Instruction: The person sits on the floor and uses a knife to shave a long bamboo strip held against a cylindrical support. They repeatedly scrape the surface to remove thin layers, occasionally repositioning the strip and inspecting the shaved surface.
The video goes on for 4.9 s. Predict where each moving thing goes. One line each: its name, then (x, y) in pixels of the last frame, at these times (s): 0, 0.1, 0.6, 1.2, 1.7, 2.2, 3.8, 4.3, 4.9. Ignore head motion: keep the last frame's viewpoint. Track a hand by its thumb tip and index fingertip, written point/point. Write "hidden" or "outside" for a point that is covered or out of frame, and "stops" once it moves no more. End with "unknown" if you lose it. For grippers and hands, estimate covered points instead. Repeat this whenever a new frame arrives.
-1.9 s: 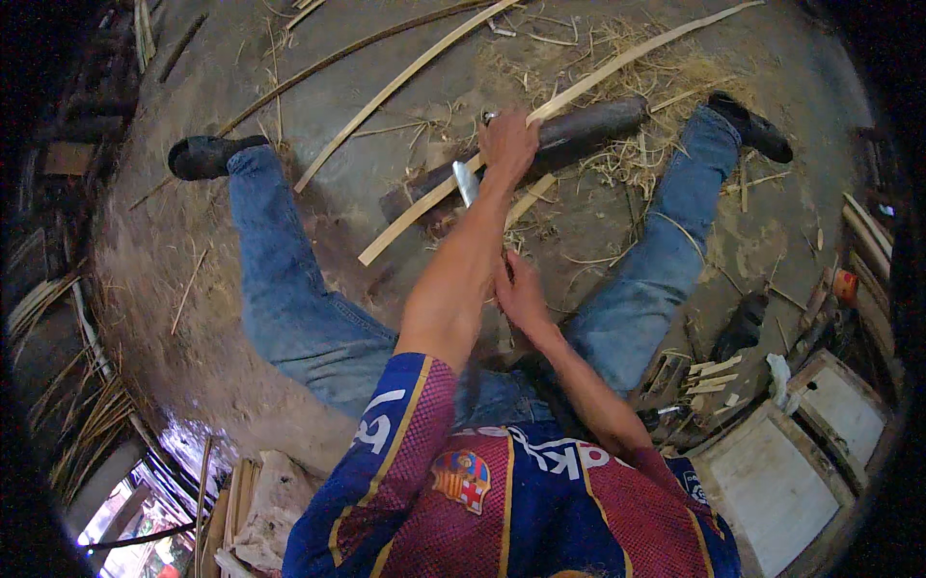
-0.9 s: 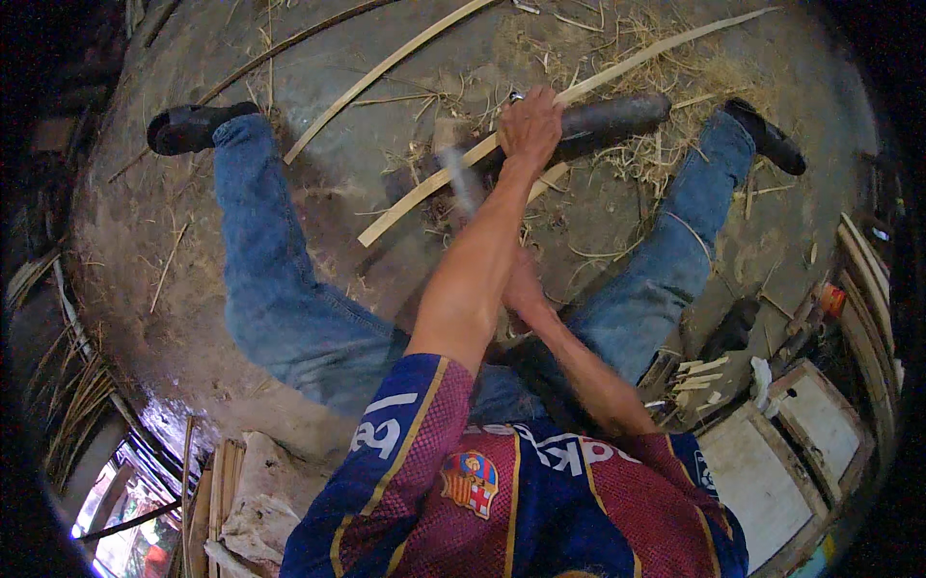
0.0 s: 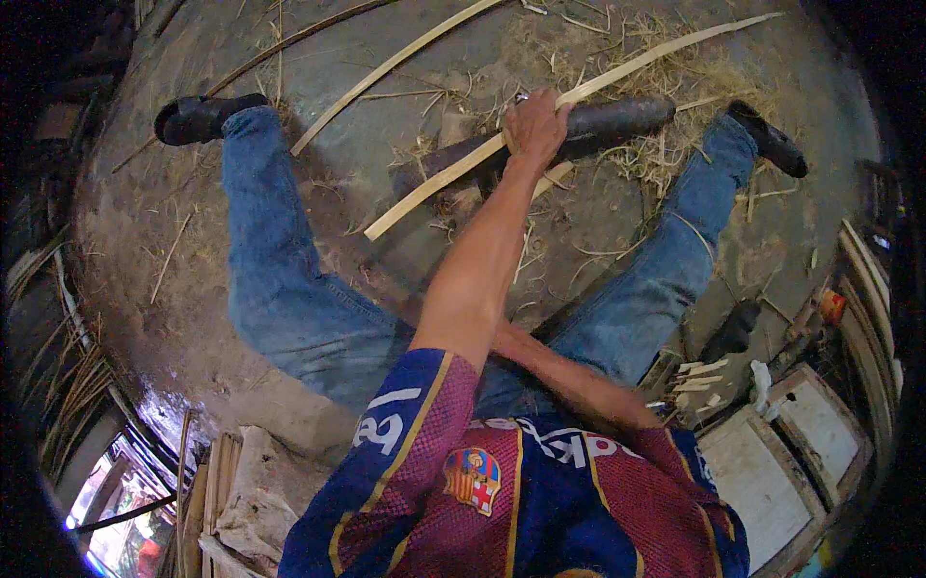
steel knife with wooden handle: (450, 209) (447, 211) (463, 196) (420, 243) (432, 225) (492, 164) (475, 185) (484, 168) (432, 223)
left hand: (567, 109)/(555, 98) (568, 111)/(555, 97) (567, 104)/(560, 93) (567, 107)/(561, 95) (565, 106)/(557, 103) (553, 101)/(534, 104) (556, 109)/(544, 99) (550, 107)/(542, 98) (547, 105)/(538, 98)
right hand: (437, 312)/(442, 273) (457, 283)/(465, 254) (489, 254)/(491, 249) (453, 292)/(460, 259) (459, 296)/(460, 278) (496, 235)/(504, 220) (478, 264)/(485, 251) (487, 255)/(487, 251) (467, 282)/(472, 262)

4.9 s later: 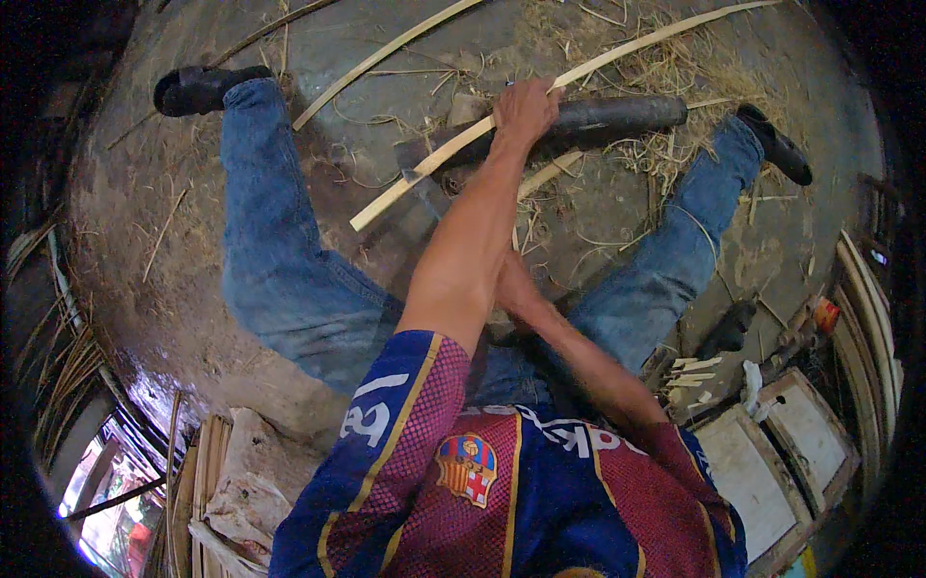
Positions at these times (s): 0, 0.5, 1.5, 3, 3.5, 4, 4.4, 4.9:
long pale bamboo strip: (554, 85) (554, 88) (518, 100) (545, 89) stops
steel knife with wooden handle: (435, 207) (403, 249) (509, 170) (519, 170) (502, 182) (471, 204) (465, 198) (460, 203)
left hand: (559, 96)/(551, 87) (563, 96)/(552, 83) (358, 184)/(339, 170) (409, 182)/(407, 196) (410, 185)/(408, 199) (407, 185)/(406, 198) (411, 185)/(410, 195) (416, 191)/(409, 193)
right hand: (469, 268)/(474, 248) (447, 275)/(450, 240) (516, 199)/(515, 219) (513, 205)/(516, 222) (519, 205)/(510, 227) (496, 222)/(501, 243) (493, 221)/(499, 236) (507, 249)/(483, 210)

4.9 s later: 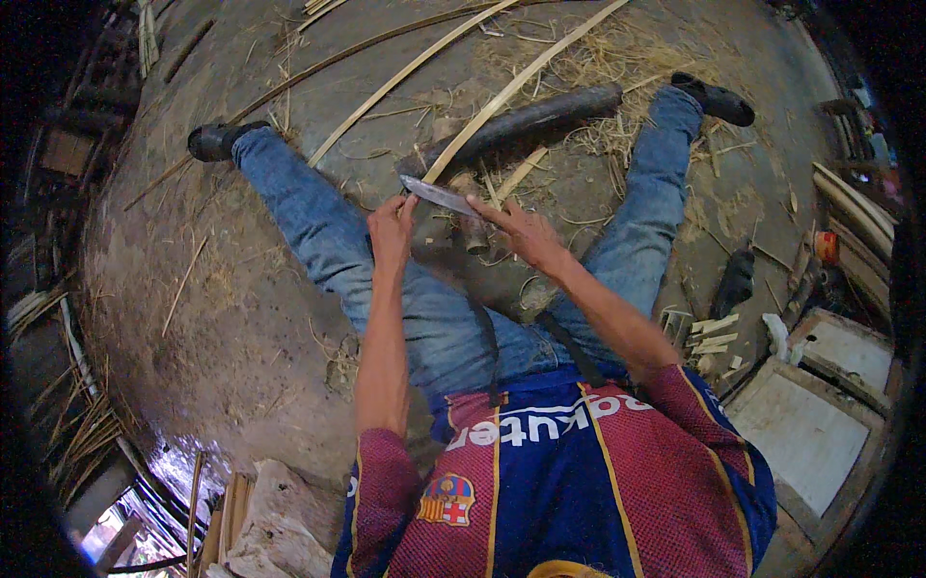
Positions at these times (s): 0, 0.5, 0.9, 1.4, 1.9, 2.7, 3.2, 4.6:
long pale bamboo strip: (498, 101) (510, 101) (520, 103) (526, 111) (523, 119) (525, 122) (507, 146) (471, 176)
steel knife with wooden handle: (453, 202) (464, 195) (500, 165) (550, 133) (546, 130) (488, 204) (497, 179) (465, 217)
left hand: (415, 197)/(410, 203) (427, 202)/(425, 214) (433, 207)/(432, 216) (430, 227)/(427, 241) (440, 245)/(420, 225) (425, 234)/(419, 226) (390, 291)/(382, 278) (430, 244)/(423, 254)
right hand: (502, 237)/(473, 202) (517, 223)/(490, 193) (538, 204)/(541, 189) (557, 156)/(569, 165) (548, 153)/(562, 169) (529, 200)/(551, 206) (537, 188)/(551, 194) (495, 230)/(513, 232)

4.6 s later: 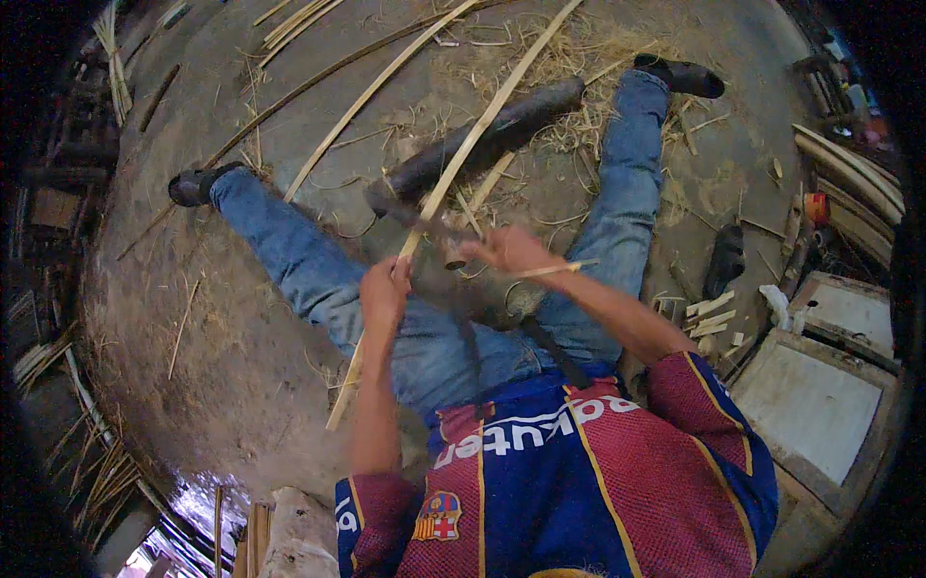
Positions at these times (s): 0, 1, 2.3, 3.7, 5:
long pale bamboo strip: (440, 191) (442, 199) (444, 198) (422, 236) (407, 220)
steel knife with wooden handle: (438, 233) (448, 223) (508, 148) (507, 142) (490, 166)
left hand: (407, 264)/(402, 274) (403, 276)/(403, 295) (409, 237)/(413, 255) (409, 275)/(395, 253) (392, 250)/(384, 258)
right hand: (468, 242)/(489, 241) (492, 204)/(511, 205) (513, 177)/(530, 197) (514, 166)/(529, 182) (489, 206)/(501, 224)

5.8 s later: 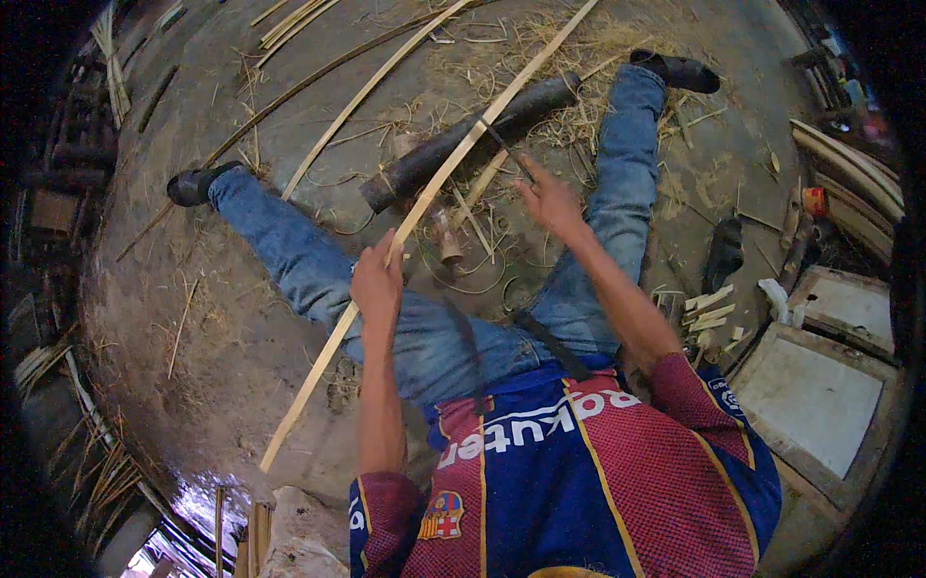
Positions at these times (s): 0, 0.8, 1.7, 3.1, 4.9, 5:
long pale bamboo strip: (409, 221) (416, 229) (409, 234) (400, 266) (413, 215) (413, 217)
steel knife with wooden handle: (505, 147) (524, 137) (470, 176) (473, 193) (521, 152) (520, 155)
left hand: (401, 249)/(390, 239) (395, 254)/(391, 255) (403, 248)/(404, 268) (358, 353)/(357, 378) (396, 241)/(388, 241) (395, 244)/(388, 243)
right hand: (514, 183)/(530, 186) (515, 178)/(533, 190) (489, 200)/(507, 207) (507, 205)/(528, 209) (531, 170)/(536, 192) (526, 182)/(531, 204)

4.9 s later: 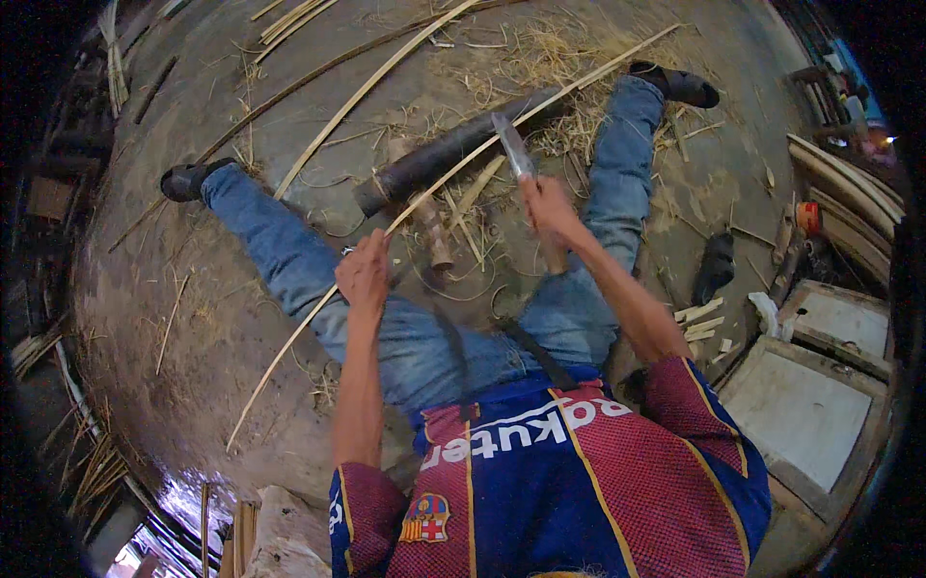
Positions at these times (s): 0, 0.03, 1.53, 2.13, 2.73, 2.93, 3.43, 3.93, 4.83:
long pale bamboo strip: (405, 214) (405, 216) (408, 214) (401, 214) (403, 227) (400, 227) (411, 216) (402, 227) (385, 251)
steel knife with wooden handle: (517, 155) (515, 158) (448, 231) (454, 209) (486, 178) (485, 179) (562, 143) (506, 163) (409, 231)
left hand: (387, 240)/(380, 239) (387, 242)/(379, 241) (387, 238)/(383, 230) (391, 236)/(383, 234) (396, 215)/(400, 228) (364, 214)/(366, 222) (389, 243)/(382, 231) (356, 273)/(351, 263) (346, 297)/(351, 313)
right hand: (526, 174)/(530, 196) (520, 185)/(524, 208) (472, 247)/(476, 265) (465, 243)/(470, 266) (494, 202)/(494, 223) (490, 203)/(494, 224) (553, 170)/(557, 176) (509, 188)/(521, 205) (437, 255)/(461, 258)

